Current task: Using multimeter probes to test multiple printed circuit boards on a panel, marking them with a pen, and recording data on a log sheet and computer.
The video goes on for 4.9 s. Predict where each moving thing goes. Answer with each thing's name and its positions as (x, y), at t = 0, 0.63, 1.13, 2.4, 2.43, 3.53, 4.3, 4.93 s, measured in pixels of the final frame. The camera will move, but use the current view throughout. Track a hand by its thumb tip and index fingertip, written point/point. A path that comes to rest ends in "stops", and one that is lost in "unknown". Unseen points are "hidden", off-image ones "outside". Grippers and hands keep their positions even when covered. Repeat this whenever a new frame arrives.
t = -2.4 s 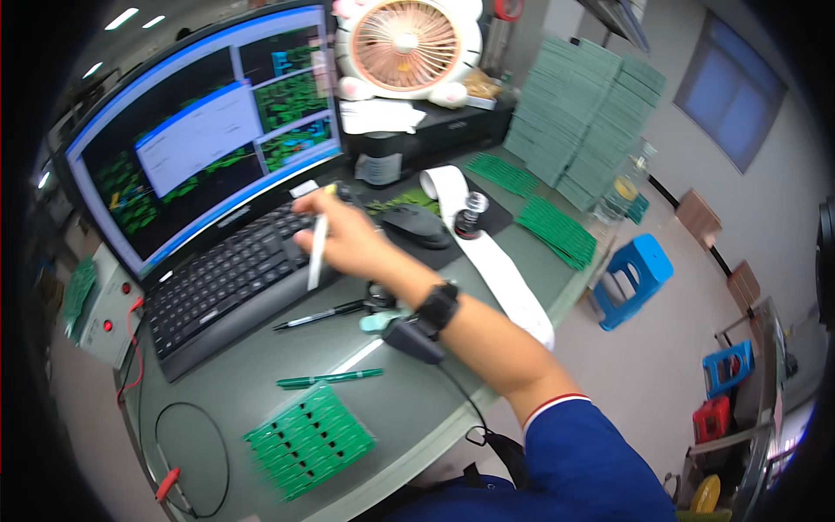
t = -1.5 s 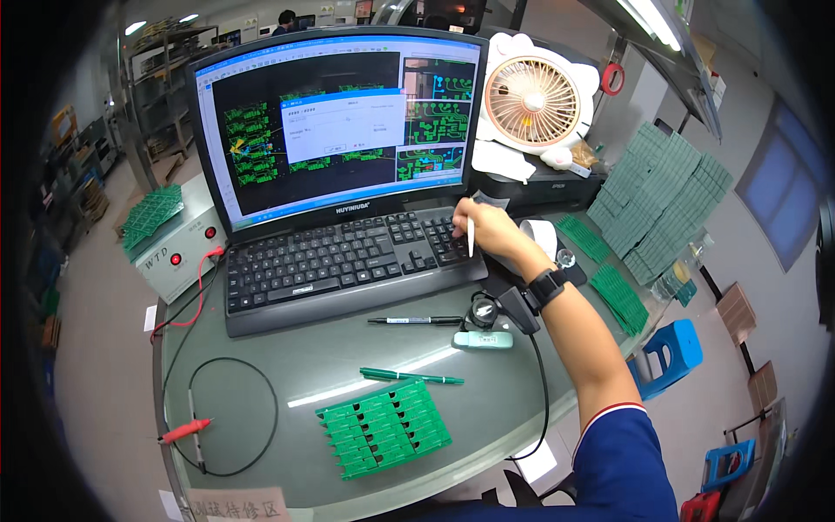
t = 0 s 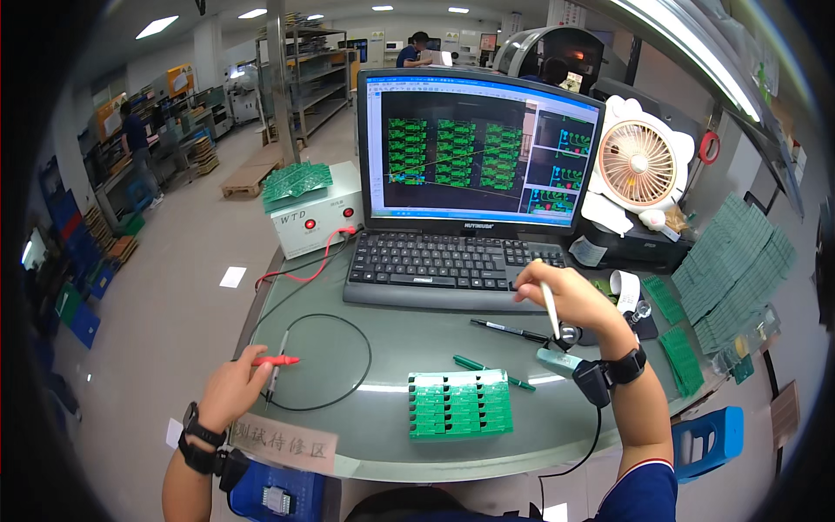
white and yellow craft knife: (549, 304) (460, 287) (526, 324) (542, 375) (534, 386) (501, 342) (552, 370) (551, 371)
red test probe: (275, 360) (247, 363) (259, 339) (319, 310) (317, 311) (429, 344) (425, 354) (424, 363)
gray test probe: (278, 363) (278, 363) (269, 334) (310, 302) (310, 303) (456, 330) (542, 370) (542, 372)
green circuit board panel: (459, 402) (459, 402) (459, 402) (459, 402) (459, 402) (446, 382) (456, 366) (459, 365)
left hand: (269, 368)/(264, 358) (249, 366)/(249, 341) (274, 360)/(261, 359) (287, 288)/(308, 294) (288, 291)/(310, 293) (456, 339)/(447, 364) (456, 376)/(448, 373) (457, 380)/(447, 365)
right hand: (526, 291)/(527, 287) (441, 282)/(441, 276) (497, 327)/(494, 309) (513, 391)/(512, 354) (509, 415)/(506, 368) (448, 335)/(457, 332) (519, 372)/(534, 366) (518, 374)/(534, 367)

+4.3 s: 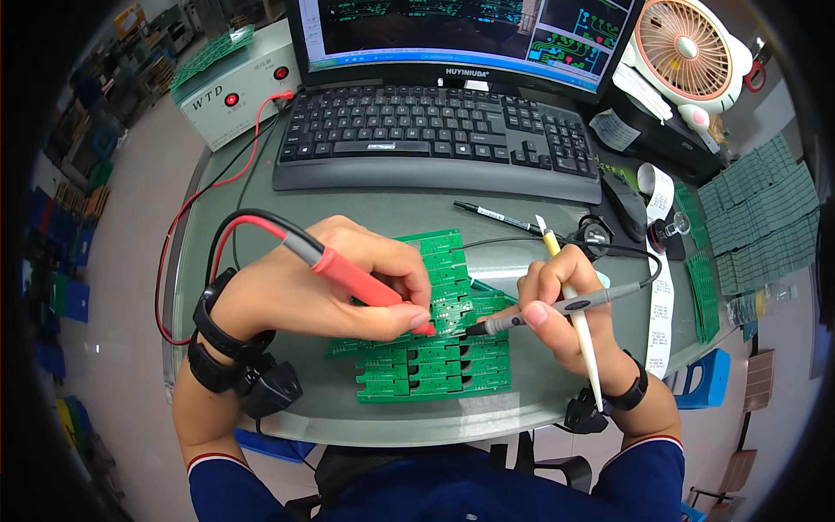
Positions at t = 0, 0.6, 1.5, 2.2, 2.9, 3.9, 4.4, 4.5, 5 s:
white and yellow craft knife: (575, 313) (574, 314) (571, 324) (531, 288) (458, 180) (482, 334) (552, 315) (549, 304) (542, 390)
red test probe: (363, 284) (359, 302) (362, 321) (375, 296) (191, 235) (201, 267) (243, 327) (251, 329) (251, 333)
gray test probe: (558, 309) (558, 313) (558, 330) (467, 238) (170, 201) (183, 227) (228, 287) (236, 295) (238, 297)
green circuit board panel: (424, 287) (427, 287) (430, 285) (430, 320) (258, 246) (418, 332) (423, 343) stops
left hand: (417, 318)/(406, 308) (420, 325)/(402, 299) (410, 339)/(401, 317) (418, 325)/(442, 279) (190, 185)/(209, 210) (179, 206)/(218, 242) (244, 301)/(324, 340) (257, 310)/(331, 349) (268, 324)/(321, 366)
right hand: (523, 311)/(545, 299) (522, 314)/(547, 302) (515, 331)/(539, 316) (447, 279)/(465, 244) (430, 165)/(434, 160) (463, 399)/(431, 318) (525, 332)/(490, 290) (539, 335)/(485, 272) (479, 397)/(463, 371)

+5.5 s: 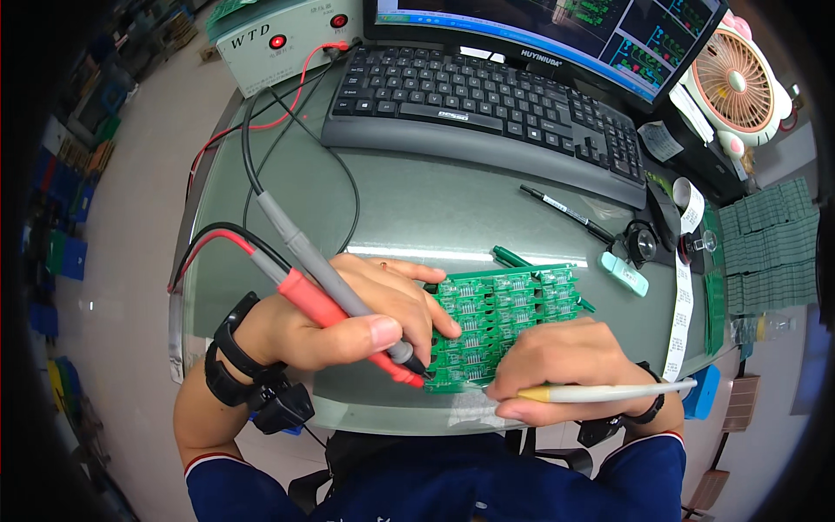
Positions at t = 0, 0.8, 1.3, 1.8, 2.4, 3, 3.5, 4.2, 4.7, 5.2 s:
white and yellow craft knife: (594, 393) (571, 387) (568, 387) (570, 386) (571, 383) (570, 386) (576, 385) (627, 286) (612, 332) (553, 385)
red test probe: (339, 321) (347, 317) (347, 316) (347, 314) (348, 313) (349, 313) (353, 310) (303, 251) (350, 308) (350, 284)
gray test probe: (331, 279) (341, 271) (342, 268) (343, 267) (344, 267) (343, 268) (350, 263) (272, 180) (371, 234) (363, 219)
green marker pen: (522, 264) (522, 264) (522, 264) (522, 264) (522, 264) (522, 264) (522, 264) (588, 228) (582, 279) (573, 362)
left hand: (388, 333)/(412, 359) (387, 326)/(417, 361) (392, 324)/(421, 360) (393, 323)/(422, 359) (392, 320)/(421, 357) (392, 324)/(422, 357) (400, 315)/(424, 351) (333, 197)/(386, 192) (447, 311)/(423, 367) (416, 258)/(402, 330)
right hand: (502, 418)/(503, 395) (483, 395)/(505, 384) (483, 394)/(504, 384) (486, 390)/(511, 379) (485, 390)/(508, 378) (483, 392)/(507, 380) (488, 395)/(503, 375) (609, 277)/(610, 244) (519, 314)/(546, 278) (483, 385)/(512, 367)

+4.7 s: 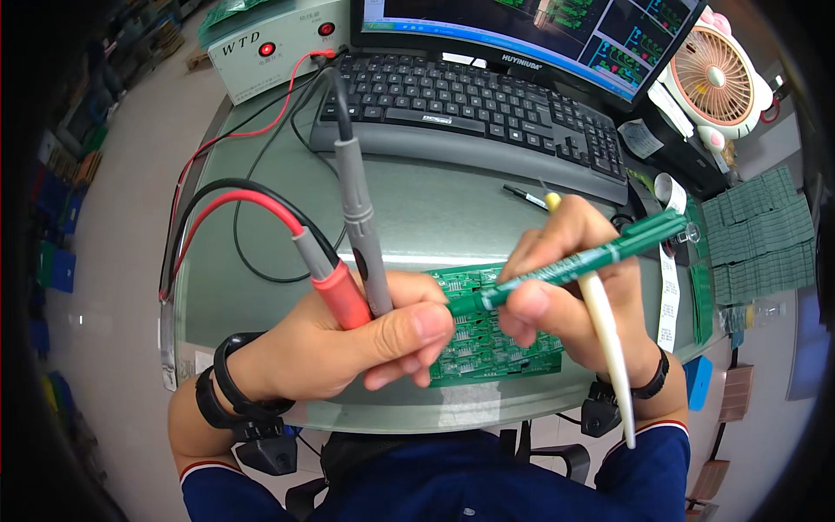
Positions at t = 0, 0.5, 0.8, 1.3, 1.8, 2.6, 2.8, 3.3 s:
white and yellow craft knife: (599, 313) (544, 373) (539, 374) (540, 376) (601, 323) (591, 209) (615, 166) (588, 204)
red test probe: (344, 300) (343, 278) (345, 279) (343, 280) (340, 282) (328, 281) (298, 235) (284, 233)
gray test probe: (363, 228) (355, 215) (360, 217) (357, 218) (354, 219) (334, 216) (284, 175) (264, 171)
green marker pen: (568, 269) (556, 351) (552, 355) (553, 358) (602, 281) (561, 145) (601, 123) (562, 163)
left hand: (438, 299)/(416, 358) (407, 252)/(394, 323) (412, 250)/(402, 324) unknown
right hand: (508, 299)/(532, 266) (476, 377)/(503, 358) (471, 378)/(498, 360) (473, 378)/(499, 360) (531, 316)/(545, 296) (520, 158)/(521, 172) (602, 147)/(608, 150) (577, 191)/(579, 185)

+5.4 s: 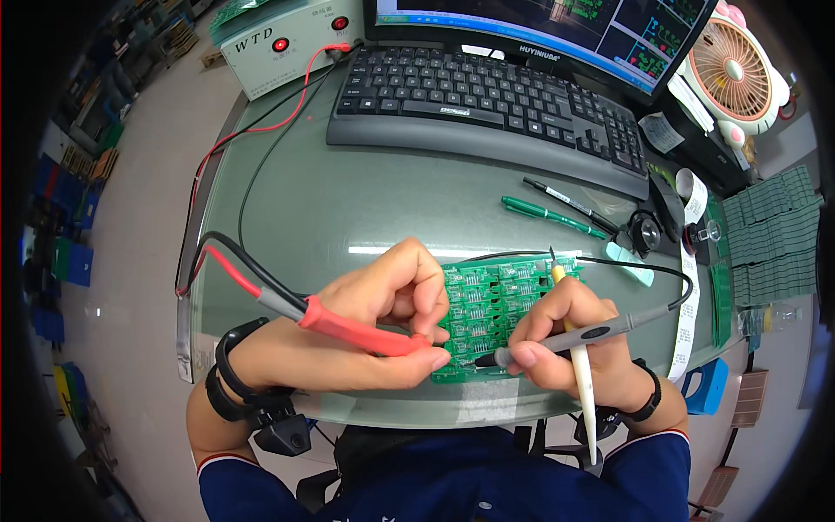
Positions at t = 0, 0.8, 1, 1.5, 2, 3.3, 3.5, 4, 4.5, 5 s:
white and yellow craft knife: (579, 360) (588, 355) (588, 355) (582, 358) (581, 358) (578, 342) (599, 340) (638, 193) (647, 246) (605, 377)
red test probe: (363, 334) (332, 251) (360, 285) (367, 321) (373, 321) (362, 319) (347, 286) (313, 247) (353, 250) (411, 271)
gray test probe: (574, 339) (579, 334) (579, 334) (579, 339) (578, 341) (571, 288) (368, 199) (288, 194) (337, 198) (397, 200)
green circuit board panel: (498, 313) (498, 313) (498, 313) (498, 313) (498, 313) (493, 322) (509, 336) (509, 336) (585, 311) (687, 327)
left hand: (447, 367)/(420, 310) (398, 260)/(373, 273) (421, 324)/(399, 289) (430, 363)/(416, 317) (433, 362)/(416, 316) (444, 370)/(454, 286) (400, 341)/(425, 280) (349, 253)/(350, 234) (389, 219)/(457, 269) (413, 203)/(446, 271)
right hand: (507, 362)/(534, 339) (516, 348)/(540, 334) (516, 348)/(541, 335) (509, 359)/(536, 340) (505, 362)/(533, 342) (495, 329)/(517, 308) (515, 336)/(502, 306) (622, 165)/(626, 171) (595, 230)/(603, 203) (561, 473)/(590, 269)

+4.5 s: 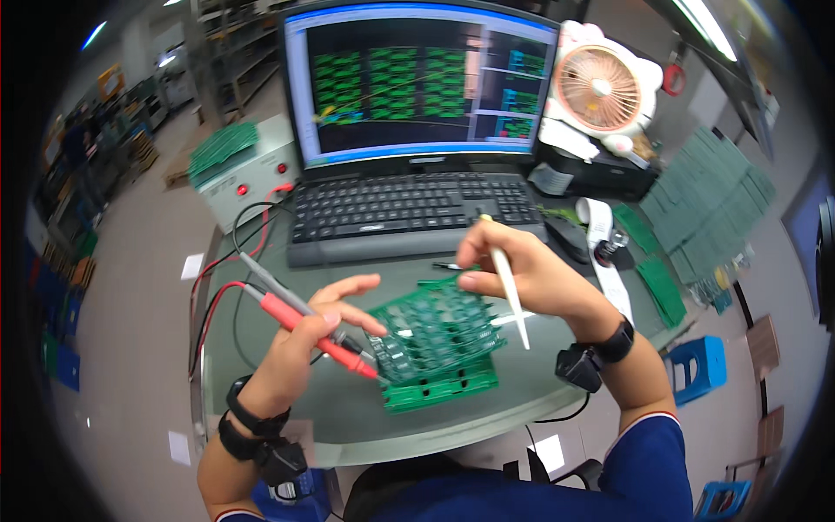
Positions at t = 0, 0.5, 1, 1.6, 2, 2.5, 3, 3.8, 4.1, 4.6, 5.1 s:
white and yellow craft knife: (508, 282) (467, 369) (662, 291) (658, 347) (649, 316) (653, 310) (621, 248) (614, 203) (684, 307) (653, 346) (548, 334)
red test probe: (311, 331) (325, 328) (254, 333) (295, 354) stops
gray test probe: (298, 305) (329, 301) (266, 310) (314, 340) stops
green circuit board panel: (434, 333) (457, 316) (663, 284) (701, 284) stops
long white printed paper strip: (607, 274) (607, 274) (607, 274) (607, 274) (613, 302) (616, 304) (618, 302) (629, 301) stops
small magnifier with round black base: (609, 248) (609, 248) (609, 248) (609, 248) (609, 248) (609, 248) (604, 256) (596, 210) (609, 215) stops
left hand: (325, 311)/(376, 335) (333, 300)/(360, 333) (271, 330)/(261, 344) (589, 390)/(579, 367) (608, 365)/(604, 332) (610, 369)/(605, 331) (608, 378)/(608, 337) (605, 407)/(615, 363) (600, 415)/(613, 376) (449, 430)/(456, 389) (219, 282)/(235, 296)
right hand: (460, 286)/(466, 266) (438, 423)/(422, 309) (647, 293)/(666, 284) (639, 327)/(629, 317) (625, 314)/(623, 311) (633, 301)/(635, 300) (605, 252)/(604, 232) (599, 203)/(603, 185) (667, 291)/(669, 269) (638, 316)/(626, 301) (532, 275)/(522, 263)

